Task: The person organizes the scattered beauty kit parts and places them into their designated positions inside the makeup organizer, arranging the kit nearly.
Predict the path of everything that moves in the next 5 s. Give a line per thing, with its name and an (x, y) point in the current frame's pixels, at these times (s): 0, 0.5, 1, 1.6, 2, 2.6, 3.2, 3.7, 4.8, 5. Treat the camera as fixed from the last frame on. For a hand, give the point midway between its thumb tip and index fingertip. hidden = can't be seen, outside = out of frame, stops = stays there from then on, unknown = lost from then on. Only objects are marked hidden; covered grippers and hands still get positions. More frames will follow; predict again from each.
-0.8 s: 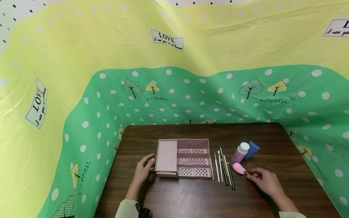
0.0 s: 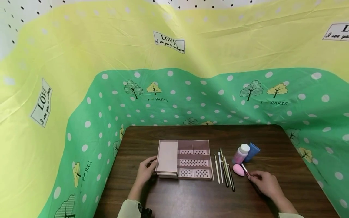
red-handled makeup brush: (250, 177) (251, 177) (248, 176) (239, 171) (231, 168) (221, 164) (213, 161) (206, 158) (195, 162) (194, 163)
right hand: (255, 177) (256, 176) (254, 175) (244, 169) (235, 166) (225, 162) (217, 161) (210, 159) (200, 162) (199, 164)

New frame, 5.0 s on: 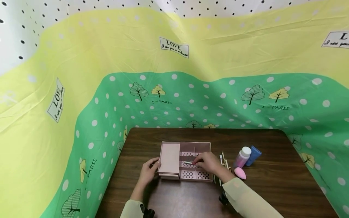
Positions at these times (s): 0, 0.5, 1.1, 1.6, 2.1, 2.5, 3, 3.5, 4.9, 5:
right hand: (200, 165) (200, 165) (200, 163) (202, 161) (207, 162) (213, 164) (224, 167) (233, 169) (250, 176) (250, 176)

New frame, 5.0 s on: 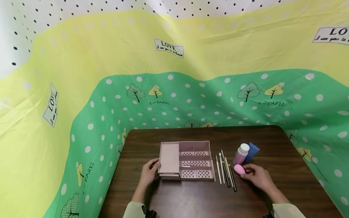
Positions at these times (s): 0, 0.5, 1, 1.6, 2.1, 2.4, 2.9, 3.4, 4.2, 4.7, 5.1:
pink makeup sponge: (239, 170) (240, 169) (240, 170) (231, 166) (222, 165) (216, 163) (206, 165) (199, 167) (191, 171) stops
right hand: (249, 173) (248, 172) (248, 172) (239, 169) (229, 166) (223, 165) (214, 167) (207, 168) (199, 173) stops

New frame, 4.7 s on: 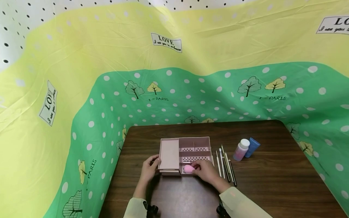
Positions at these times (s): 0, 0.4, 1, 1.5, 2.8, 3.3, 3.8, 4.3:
right hand: (197, 171) (198, 170) (202, 167) (212, 165) (241, 167) (251, 164) (258, 158) (260, 152)

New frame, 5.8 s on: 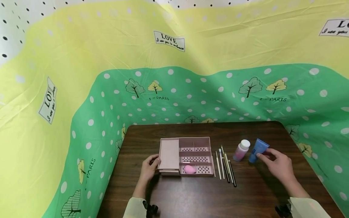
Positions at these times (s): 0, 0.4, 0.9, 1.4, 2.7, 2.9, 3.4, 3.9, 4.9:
blue cosmetic tube: (258, 151) (260, 153) (259, 153) (247, 151) (219, 140) (215, 139) (206, 140) (198, 140) (189, 142)
right hand: (268, 154) (269, 157) (269, 158) (256, 155) (227, 143) (223, 142) (213, 142) (206, 142) (196, 144)

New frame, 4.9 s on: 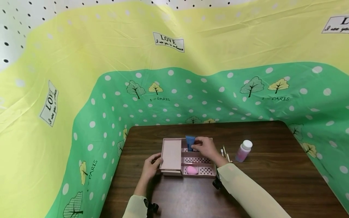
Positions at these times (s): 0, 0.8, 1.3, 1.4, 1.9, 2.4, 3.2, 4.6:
right hand: (198, 145) (196, 146) (198, 146) (198, 146) (200, 146) (206, 147) (219, 155) (248, 161)

